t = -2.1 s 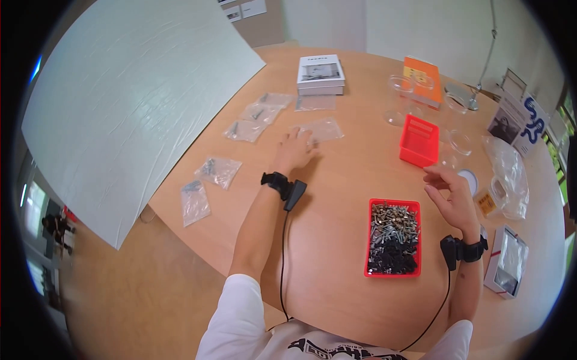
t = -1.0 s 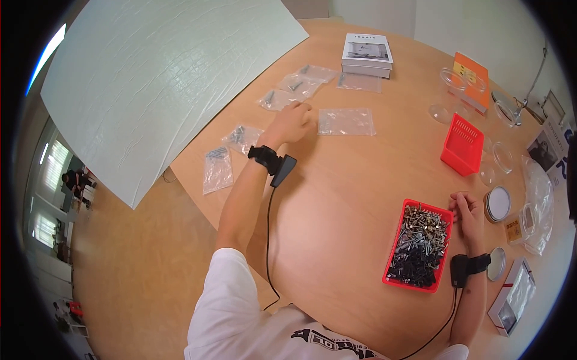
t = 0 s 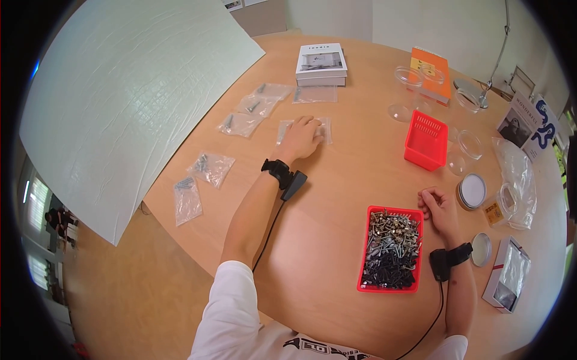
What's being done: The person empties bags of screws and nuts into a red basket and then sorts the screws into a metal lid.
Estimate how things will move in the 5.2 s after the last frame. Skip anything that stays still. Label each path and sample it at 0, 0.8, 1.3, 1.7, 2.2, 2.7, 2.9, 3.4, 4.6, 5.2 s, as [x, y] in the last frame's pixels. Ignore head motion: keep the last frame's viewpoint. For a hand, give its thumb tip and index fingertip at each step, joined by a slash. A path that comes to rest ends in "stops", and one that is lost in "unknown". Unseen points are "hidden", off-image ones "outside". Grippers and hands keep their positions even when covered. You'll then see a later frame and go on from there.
red basket full of mixed screws: [391, 249] [391, 249] [388, 251] [377, 261] [370, 276] [383, 269] [406, 249] [410, 245] stops
left hand: [318, 137]/[317, 122] [400, 178]/[395, 184] [383, 210]/[377, 212] [358, 229]/[352, 230] [337, 267]/[343, 253] [358, 258]/[371, 237] [379, 247]/[387, 226] [399, 237]/[413, 218] [404, 221]/[411, 215] [404, 223]/[408, 217]
right hand: [424, 192]/[419, 196] [424, 191]/[419, 197] [424, 191]/[420, 198] [423, 192]/[420, 199] [422, 250]/[424, 242] [428, 262]/[425, 262] [442, 238]/[440, 240] [431, 237]/[431, 224] [426, 229]/[426, 223] [427, 228]/[428, 222]

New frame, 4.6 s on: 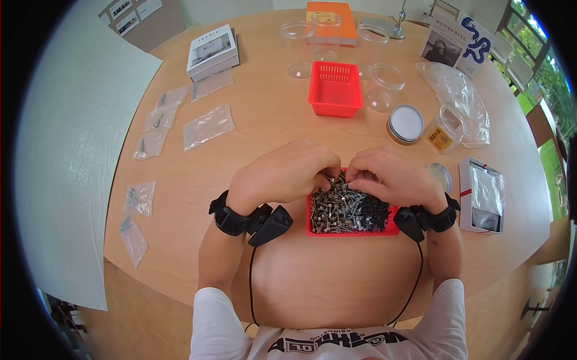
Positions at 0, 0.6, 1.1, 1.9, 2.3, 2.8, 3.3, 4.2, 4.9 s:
red slotted plastic basket: [335, 88] [335, 88] [335, 88] [335, 88] [335, 88] [324, 92] [267, 135] [251, 199] [255, 192]
brass hex-head screw: hidden hidden hidden hidden [363, 143] [339, 126] [292, 169] [283, 183] [270, 165]
brass hex-head screw: hidden hidden hidden hidden hidden [278, 163] [224, 159] [247, 170] [243, 169]
left hand: [322, 186]/[329, 177] [324, 188]/[328, 179] [322, 189]/[329, 181] [318, 184]/[326, 179] [309, 178]/[317, 173] [261, 168]/[265, 164] [203, 167]/[205, 162] [225, 176]/[224, 170] [226, 168]/[225, 159]
right hand: [354, 186]/[353, 179] [354, 184]/[354, 176] [358, 184]/[356, 178] [352, 191]/[351, 186] [371, 146]/[374, 142] [340, 128]/[348, 121] [290, 171]/[296, 163] [272, 194]/[280, 185] [256, 171]/[262, 163]

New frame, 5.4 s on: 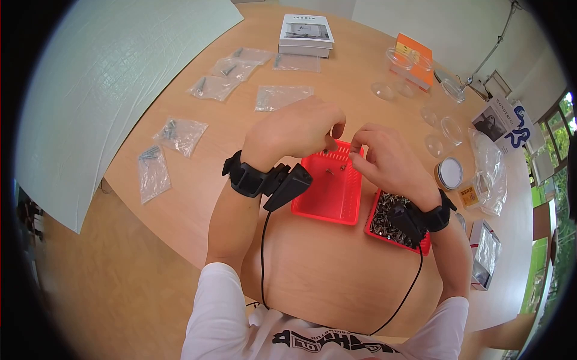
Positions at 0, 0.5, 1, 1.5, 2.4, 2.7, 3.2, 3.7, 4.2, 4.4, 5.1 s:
brass hex-head screw: [325, 151] [324, 166] [324, 166] [324, 166] [324, 166] [324, 166] hidden hidden hidden hidden hidden
brass hex-head screw: hidden hidden hidden hidden hidden hidden hidden [412, 198] [391, 147] [362, 141] hidden
left hand: [330, 141]/[328, 132] [336, 144]/[332, 132] [341, 147]/[339, 134] [382, 211]/[390, 198] [366, 171]/[367, 164] [387, 186]/[392, 180] [388, 186]/[391, 181] [388, 189]/[389, 184] [384, 195]/[389, 192] [387, 194]/[390, 190] [387, 199]/[392, 197]
right hand: [355, 154]/[360, 152] [354, 156]/[358, 154] [376, 159]/[375, 152] [417, 221]/[415, 205] [415, 194]/[410, 187] [414, 194]/[411, 187] [413, 194]/[413, 190] [419, 201]/[420, 195] [398, 153]/[404, 149] [370, 143]/[374, 138] [429, 161]/[429, 153]

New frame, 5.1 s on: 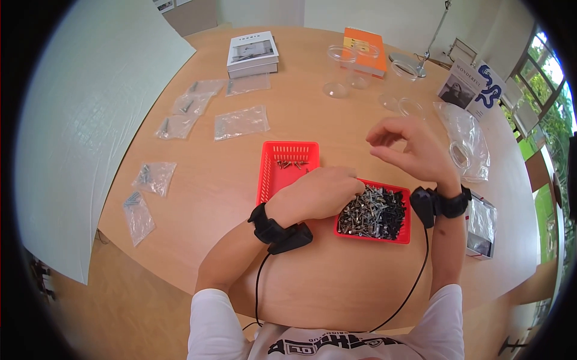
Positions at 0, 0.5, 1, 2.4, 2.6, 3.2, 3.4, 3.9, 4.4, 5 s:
brass hex-head screw: hidden hidden hidden [301, 171] [294, 170] [288, 173] [286, 174] [281, 176] stops
brass hex-head screw: hidden hidden hidden [361, 197] [357, 198] [318, 177] [306, 206] stops
left hand: [348, 198]/[354, 194] [354, 197]/[358, 191] [354, 203]/[359, 196] [292, 167]/[286, 163] [285, 166]/[278, 162] [272, 160]/[269, 152] [272, 160]/[269, 153] [277, 164]/[274, 157] [339, 219]/[347, 205] [346, 220]/[350, 212]
right hand: [374, 151]/[374, 143] [375, 213]/[373, 195] [375, 208]/[373, 200] [371, 197]/[372, 191] [363, 198]/[363, 192] [322, 176]/[319, 172] [311, 174]/[310, 169] [352, 175]/[352, 165] [374, 220]/[370, 208] [368, 218]/[370, 217]

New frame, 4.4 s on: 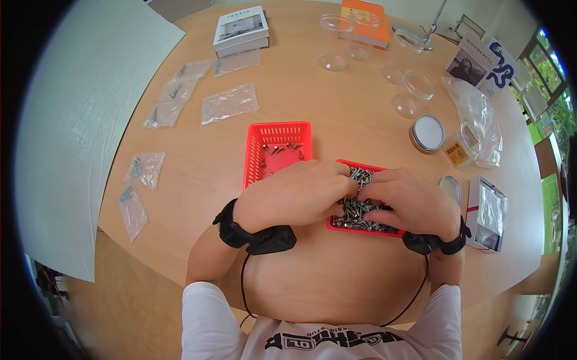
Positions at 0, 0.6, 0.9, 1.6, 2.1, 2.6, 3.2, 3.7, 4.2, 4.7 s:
red basket full of mixed screws: [368, 200] [368, 200] [368, 200] [374, 199] [356, 225] [349, 228] stops
left hand: [332, 212]/[341, 196] [340, 212]/[346, 203] [342, 214]/[347, 206] [344, 227]/[350, 207] [320, 237]/[327, 222] [310, 225]/[319, 210] [269, 174]/[276, 157] [319, 242]/[313, 223] [326, 247]/[313, 234] [318, 242]/[323, 233]
right hand: [372, 214]/[368, 201] [365, 212]/[368, 210] [372, 210]/[373, 202] [406, 188]/[407, 171] [396, 229]/[395, 216] [362, 180]/[357, 154] [354, 216]/[346, 198] [335, 239]/[332, 229] [346, 216]/[344, 210] [324, 161]/[316, 150]

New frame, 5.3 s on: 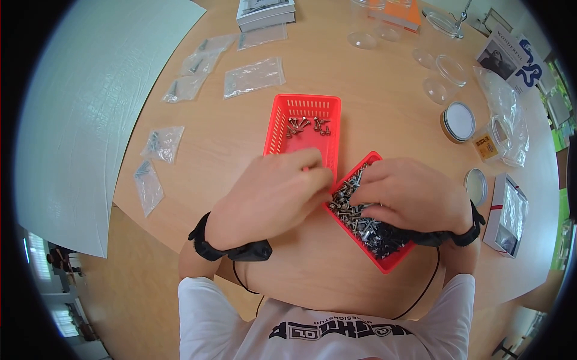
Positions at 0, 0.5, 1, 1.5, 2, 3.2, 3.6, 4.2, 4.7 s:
left hand: [313, 194]/[322, 183] [309, 209]/[324, 200] [309, 185]/[312, 177] [282, 156]/[279, 145] [328, 210]/[321, 199] [284, 148]/[271, 140] [295, 177]/[288, 163] [308, 210]/[321, 203] [325, 220]/[330, 208]
right hand: [367, 212]/[358, 202] [366, 221]/[357, 218] [356, 231]/[355, 220] [361, 184]/[364, 174] [360, 214]/[353, 204] [351, 216]/[349, 212] [350, 218]/[353, 213] [351, 224]/[351, 219] [362, 226]/[358, 217]

